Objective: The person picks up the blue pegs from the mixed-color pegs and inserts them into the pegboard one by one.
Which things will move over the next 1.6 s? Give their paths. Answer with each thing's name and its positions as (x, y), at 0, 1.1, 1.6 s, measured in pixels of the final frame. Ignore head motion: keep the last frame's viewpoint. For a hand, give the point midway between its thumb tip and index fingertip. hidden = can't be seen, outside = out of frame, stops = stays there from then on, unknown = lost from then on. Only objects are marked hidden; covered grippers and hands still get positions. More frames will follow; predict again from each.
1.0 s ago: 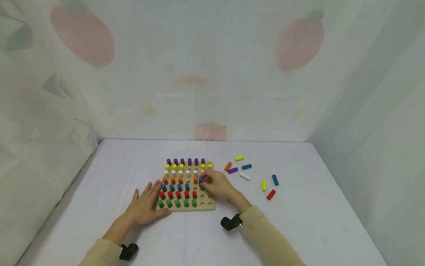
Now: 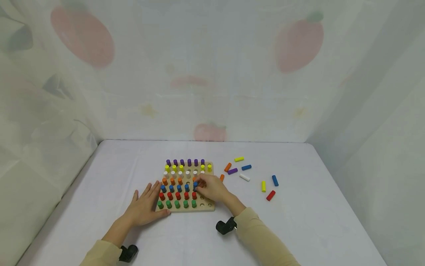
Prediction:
right hand: (190, 187) (190, 188) (196, 181)

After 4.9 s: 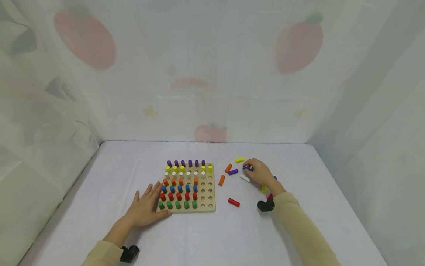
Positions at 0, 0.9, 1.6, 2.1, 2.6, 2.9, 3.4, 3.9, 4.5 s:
blue peg: (246, 168) (235, 167) (223, 174) (215, 177) (206, 181) (204, 184) (203, 186) stops
right hand: (239, 169) (229, 169) (217, 177) (209, 180) (200, 183) (198, 186) (197, 188) (198, 189) (200, 185)

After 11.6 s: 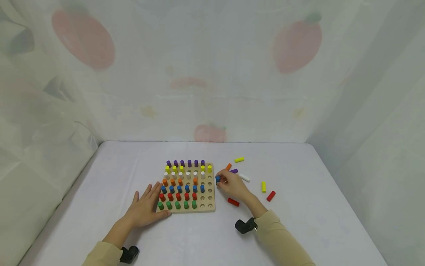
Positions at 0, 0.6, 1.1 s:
blue peg: (218, 179) (211, 184) (211, 186)
right hand: (212, 182) (205, 188) (204, 189)

